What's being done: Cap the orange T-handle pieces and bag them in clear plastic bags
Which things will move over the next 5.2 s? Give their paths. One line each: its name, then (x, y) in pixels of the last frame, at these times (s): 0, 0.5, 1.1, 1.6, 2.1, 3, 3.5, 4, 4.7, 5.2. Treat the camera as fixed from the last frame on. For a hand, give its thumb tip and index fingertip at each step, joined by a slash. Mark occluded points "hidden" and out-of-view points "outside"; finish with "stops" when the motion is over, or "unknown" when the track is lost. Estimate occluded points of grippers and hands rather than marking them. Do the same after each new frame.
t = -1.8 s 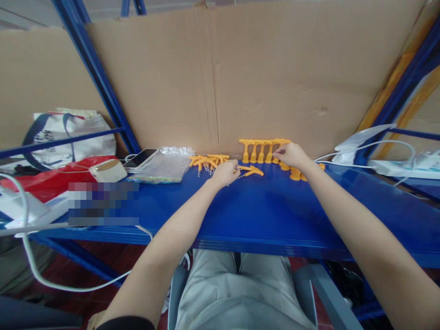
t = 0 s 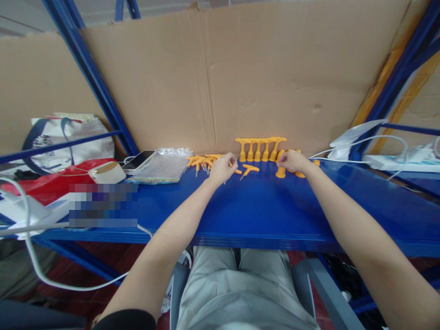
orange T-handle corkscrew: (236, 171) (231, 173) (234, 171) (233, 168) (235, 167) (236, 164) (237, 165) (236, 162) stops
orange plastic cap: (280, 171) (272, 170) (270, 171) (265, 170) (261, 168) (254, 163) (253, 165) (254, 160) stops
left hand: (234, 163)/(235, 164) (231, 157)/(233, 160) (235, 173)/(232, 175) (232, 165)/(234, 165) (232, 167)/(232, 165) (235, 168)/(235, 163) (234, 167)/(235, 163) (234, 165)/(234, 161) stops
right hand: (279, 164)/(277, 166) (271, 166)/(267, 165) (268, 173)/(270, 174) (264, 174)/(265, 172) (262, 171)/(259, 167) (257, 166)/(251, 160) (254, 166)/(249, 162) (255, 163)/(254, 158) (256, 156)/(258, 161) (255, 160)/(253, 157)

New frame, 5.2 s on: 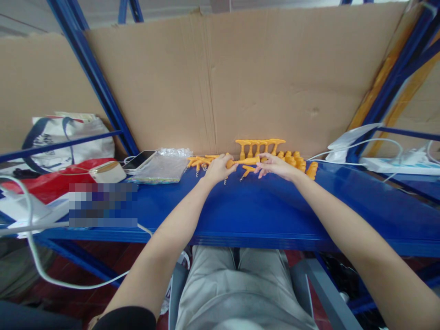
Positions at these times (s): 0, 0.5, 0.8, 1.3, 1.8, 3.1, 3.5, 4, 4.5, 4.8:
orange T-handle corkscrew: (234, 162) (234, 162) (234, 162) (234, 162) (235, 162) (239, 167) (240, 167) (253, 151) (233, 145) (233, 145)
orange plastic cap: (252, 160) (252, 161) (252, 162) (253, 161) (252, 162) (253, 167) (254, 168) (261, 167) (234, 158) (235, 158)
left hand: (235, 164)/(233, 162) (237, 164)/(234, 161) (237, 164)/(234, 161) (238, 164)/(234, 161) (237, 164)/(234, 161) (243, 169)/(240, 165) (244, 170)/(243, 164) (229, 171)/(233, 173) (231, 175)/(232, 179) (232, 175)/(233, 180)
right hand: (254, 162)/(252, 158) (254, 158)/(253, 163) (253, 161)/(251, 162) (253, 162)/(251, 159) (253, 160)/(251, 164) (248, 169)/(245, 167) (248, 170)/(246, 169) (254, 159)/(255, 161) (232, 152)/(232, 152) (232, 151)/(234, 151)

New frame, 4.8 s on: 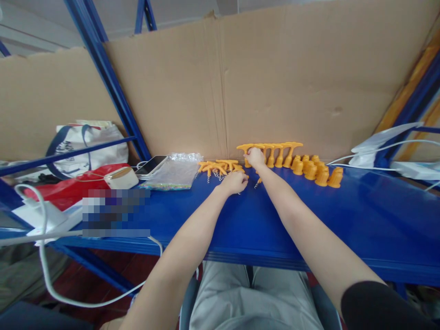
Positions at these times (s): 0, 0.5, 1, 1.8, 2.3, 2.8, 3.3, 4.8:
orange T-handle corkscrew: (245, 148) (245, 148) (243, 149) (244, 149) (232, 160) stops
orange plastic cap: (247, 162) (247, 162) (247, 163) (249, 162) (256, 165) stops
orange T-handle corkscrew: hidden hidden hidden hidden (243, 178) (240, 178) (240, 180) (254, 173)
orange plastic cap: hidden hidden hidden hidden (297, 170) (298, 169) (293, 171) (269, 174)
left hand: (244, 181)/(246, 185) (245, 181)/(246, 185) (245, 181)/(246, 185) (245, 181)/(246, 185) (238, 180)/(246, 182) (235, 181)/(242, 181) (235, 182)/(241, 181) (254, 179)/(253, 181)
right hand: (244, 155)/(245, 155) (245, 155)/(248, 154) (244, 156)/(247, 155) (250, 156)/(251, 156) (295, 158)/(291, 156) (300, 166)/(296, 164) (294, 167)/(291, 165) (267, 176)/(266, 171)

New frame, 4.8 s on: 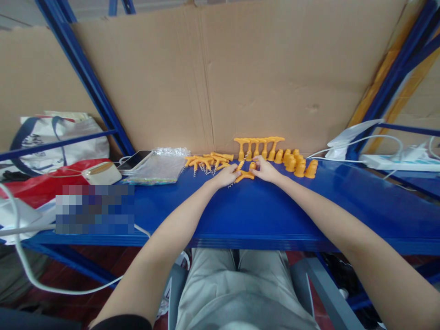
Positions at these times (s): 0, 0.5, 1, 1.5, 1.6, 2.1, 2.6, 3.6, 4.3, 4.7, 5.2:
left hand: (239, 172)/(238, 174) (232, 171)/(233, 171) (230, 172)/(232, 172) (229, 171)/(232, 172) (229, 171)/(232, 171) (229, 170)/(231, 170) (235, 170)/(236, 171) (235, 168)/(235, 168) (234, 164)/(234, 164) stops
right hand: (251, 170)/(251, 165) (251, 175)/(251, 174) (256, 172)/(254, 170) (256, 169)/(255, 165) (257, 167)/(254, 163) (259, 167)/(254, 163) (255, 167)/(248, 161) (251, 167)/(248, 157) (252, 158)/(255, 159) (254, 166)/(253, 159) (252, 163)/(253, 159)

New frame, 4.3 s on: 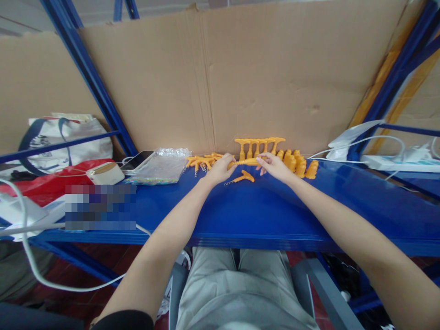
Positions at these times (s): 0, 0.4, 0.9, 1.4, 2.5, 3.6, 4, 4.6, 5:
orange plastic cap: (252, 162) (252, 163) (252, 162) (252, 162) (253, 162) (253, 162) (255, 161) (260, 162) (263, 163)
left hand: (235, 165)/(235, 165) (234, 166)/(234, 166) (235, 165)/(233, 165) (236, 165)/(234, 165) (237, 165)/(234, 165) (237, 164)/(235, 164) (239, 164)/(236, 165) (243, 165)/(239, 165) (245, 165)/(243, 164)

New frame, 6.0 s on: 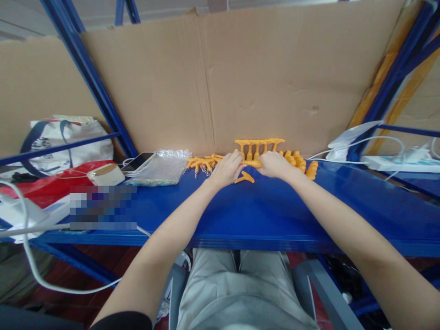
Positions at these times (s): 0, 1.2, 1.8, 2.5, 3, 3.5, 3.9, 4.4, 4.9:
orange T-handle corkscrew: (243, 163) (244, 165) (246, 164) (239, 166) (240, 165) (262, 165) (265, 165) stops
orange plastic cap: (256, 164) (257, 165) (259, 165) (255, 165) (257, 166) (273, 167) (275, 167) stops
left hand: (246, 164)/(243, 165) (246, 165)/(242, 167) (249, 165)/(244, 167) (242, 166)/(238, 167) (241, 165)/(241, 163) (239, 174)/(241, 169) (242, 179)/(242, 175) (236, 177)/(241, 177) (236, 180)/(247, 177)
right hand: (256, 165)/(258, 165) (256, 165)/(259, 164) (255, 167)/(258, 168) (256, 168)/(254, 163) (256, 169)/(255, 165) (271, 170)/(277, 167) (271, 171)/(279, 168) (271, 171)/(280, 171) (269, 168)/(280, 167)

